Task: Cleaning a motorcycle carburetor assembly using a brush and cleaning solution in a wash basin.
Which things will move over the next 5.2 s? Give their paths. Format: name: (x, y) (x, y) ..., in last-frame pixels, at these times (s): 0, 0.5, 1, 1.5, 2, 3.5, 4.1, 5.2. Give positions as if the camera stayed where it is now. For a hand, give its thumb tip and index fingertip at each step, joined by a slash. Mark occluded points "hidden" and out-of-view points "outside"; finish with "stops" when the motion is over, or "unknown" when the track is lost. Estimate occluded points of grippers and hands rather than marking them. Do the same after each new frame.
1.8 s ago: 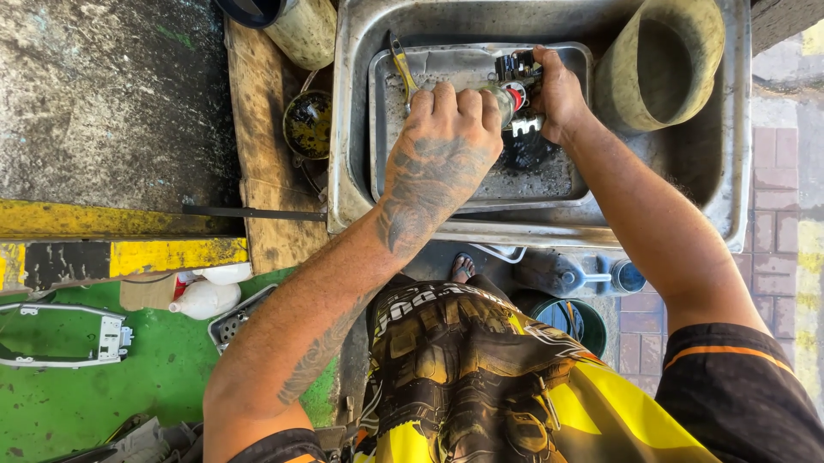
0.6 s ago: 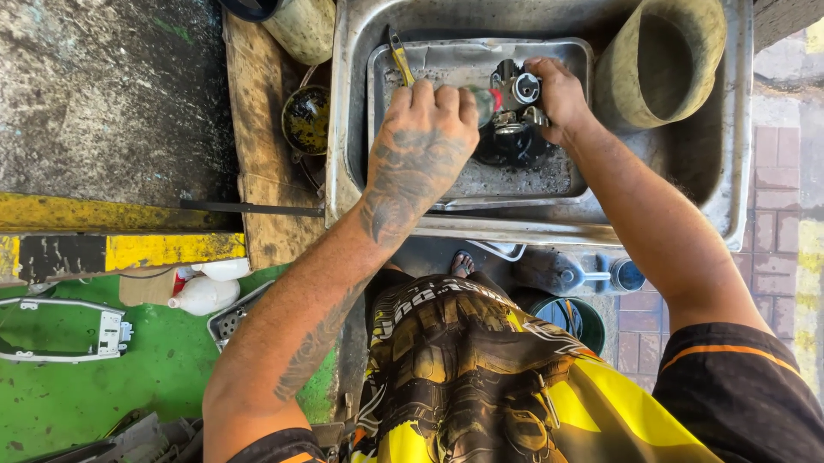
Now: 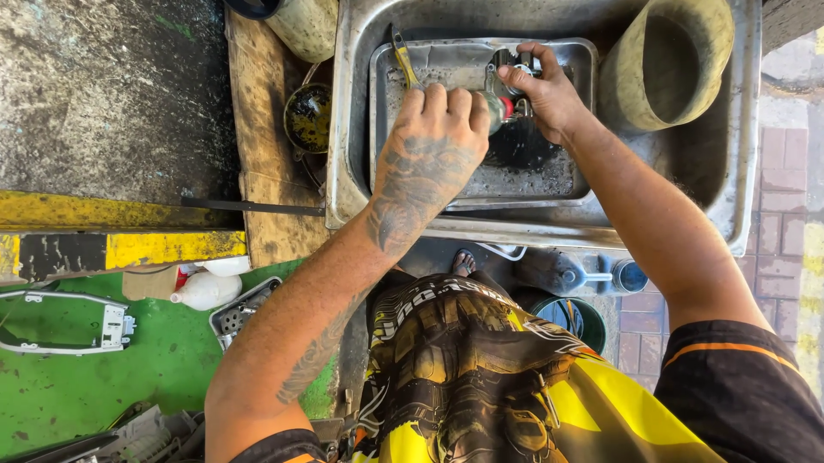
metal carburetor assembly: (511, 82) (516, 88) (506, 113) (520, 119) (521, 111) (529, 126) (548, 127) (547, 122)
clear bottle with red cap: (483, 111) (475, 107) (462, 121) (484, 103) (495, 101) outside outside outside
yellow-handled paintbrush: (404, 63) (404, 63) (404, 63) (404, 63) (404, 63) (404, 63) (474, 67) (521, 80)
left hand: (459, 104)/(466, 99) (455, 101)/(458, 100) (427, 137)/(439, 106) (439, 120)/(462, 81) (463, 101)/(480, 80) outside (482, 88)/(480, 74) (514, 107)/(527, 102)
right hand: (502, 70)/(516, 52) (529, 67)/(522, 56) (514, 68)/(506, 77) (537, 77)/(502, 74) (519, 91)/(516, 84) (534, 152)/(545, 102) (540, 158)/(565, 108) (534, 157)/(545, 104)

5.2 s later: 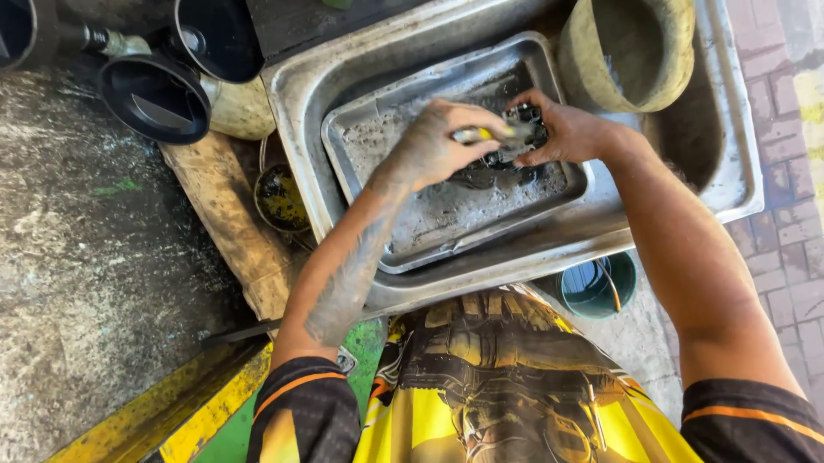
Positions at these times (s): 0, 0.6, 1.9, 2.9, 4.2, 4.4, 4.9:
metal carburetor assembly: (520, 134) (506, 134) (494, 136) (491, 122) (506, 110) (504, 108) (510, 100)
yellow-handled paintbrush: (487, 134) (456, 130) (445, 140) (449, 150) (479, 134) (489, 133) (481, 128)
left hand: (485, 144)/(497, 136) (473, 145)/(482, 136) (453, 145)/(454, 146) (460, 146)/(463, 139) (483, 135)/(482, 148) (490, 137)/(493, 144) (484, 131)/(485, 138)
right hand: (520, 175)/(511, 114) (516, 168)/(502, 109) (500, 168)/(500, 111) (491, 154)/(498, 94) (507, 150)/(505, 86) (508, 151)/(503, 87) (508, 146)/(508, 81)

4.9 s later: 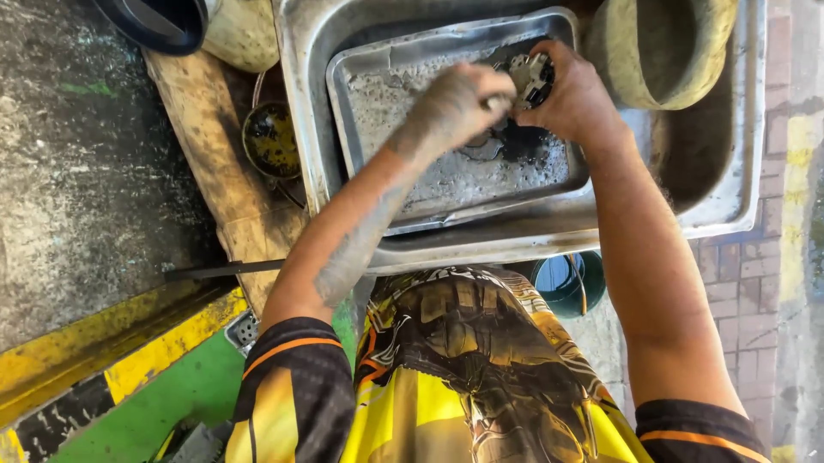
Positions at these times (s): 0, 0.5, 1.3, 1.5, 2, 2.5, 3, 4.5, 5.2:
metal carburetor assembly: (528, 80) (528, 83) (532, 80) (525, 63) (529, 47) (532, 64) (537, 70) (554, 77) (533, 60)
yellow-handled paintbrush: (497, 100) (492, 97) (485, 97) (501, 101) (509, 97) (522, 115) (524, 111) (457, 102) (508, 93)
left hand: (497, 108)/(497, 115) (489, 104)/(494, 119) (499, 110)/(504, 93) (505, 110)/(511, 93) (510, 111)/(516, 94) (514, 127)/(529, 107) (512, 133)/(533, 107) (476, 117)/(479, 109) (512, 109)/(517, 92)
right hand: (517, 128)/(529, 60) (516, 128)/(528, 61) (518, 118)/(538, 58) (518, 108)/(541, 47) (516, 96)/(547, 38) (521, 110)/(553, 53) (537, 116)/(553, 56) (564, 84)/(567, 82) (552, 68)/(529, 68)

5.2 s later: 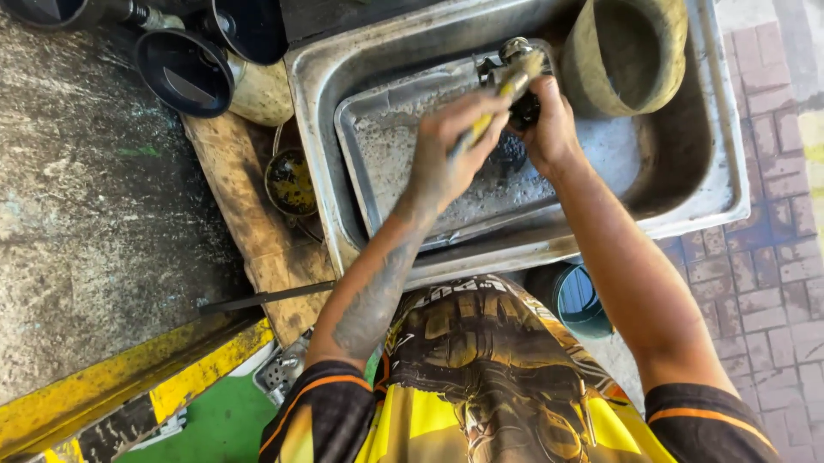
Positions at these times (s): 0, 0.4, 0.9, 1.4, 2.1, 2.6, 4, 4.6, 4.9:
metal carburetor assembly: (515, 80) (512, 95) (514, 77) (525, 82) (547, 83) (522, 111) (535, 104) (515, 94) (513, 83)
yellow-handled paintbrush: (492, 109) (472, 136) (501, 129) (480, 107) (440, 108) (477, 116) (469, 115) (487, 116) (490, 103)
left hand: (497, 122)/(499, 107) (482, 149)/(487, 134) (501, 149)/(508, 131) (486, 125)/(491, 109) (459, 118)/(462, 107) (480, 130)/(484, 112) (478, 135)/(487, 126) (495, 130)/(494, 113) (498, 124)/(497, 107)
right hand: (533, 85)/(513, 87) (540, 80)/(508, 86) (539, 64)/(523, 82) (557, 67)/(527, 71) (567, 76)/(557, 72) (537, 83)/(523, 81) (542, 78)/(535, 82) (533, 68)/(531, 63) (535, 64)/(530, 55)

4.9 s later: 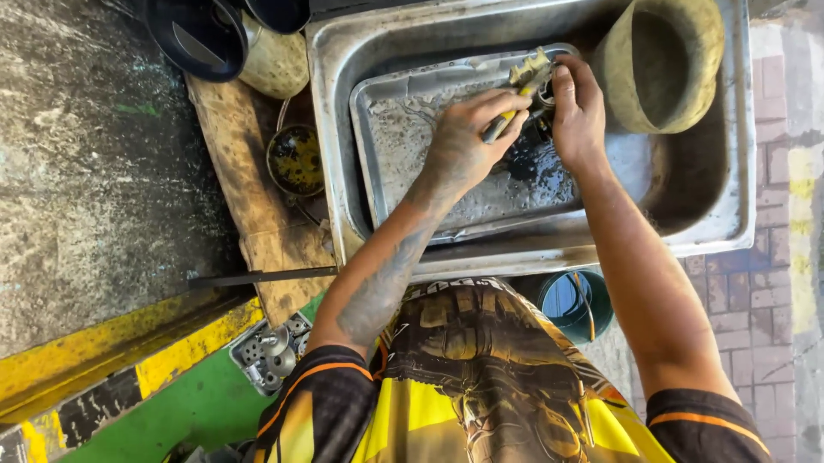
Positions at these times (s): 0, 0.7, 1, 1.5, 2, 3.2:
metal carburetor assembly: (538, 87) (542, 91) (565, 95) (549, 105) (548, 116) (543, 117)
yellow-handled paintbrush: (515, 105) (492, 123) (462, 125) (508, 120) (489, 120) (496, 122)
left hand: (520, 129)/(523, 111) (503, 127)/(505, 117) (469, 135)/(474, 132) (517, 135)/(528, 130) (496, 135)/(502, 125) (505, 134)/(511, 118)
right hand: (565, 72)/(559, 61) (569, 73)/(561, 53) (588, 73)/(563, 72) (556, 89)/(555, 90) (580, 83)/(563, 97) (560, 89)/(535, 94)

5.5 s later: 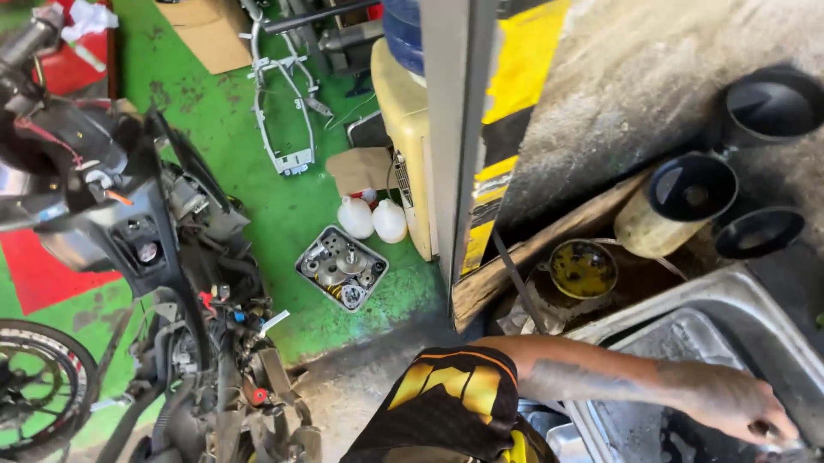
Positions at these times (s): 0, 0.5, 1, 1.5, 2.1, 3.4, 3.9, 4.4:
yellow-handled paintbrush: (762, 430) (768, 442) outside (683, 430) (734, 443) (675, 436) (701, 421) (706, 431)
left hand: (781, 451)/outside outside outside (689, 437)/(703, 439) outside (676, 440)/(684, 445) (701, 434)/(707, 435) (700, 440)/(709, 440)

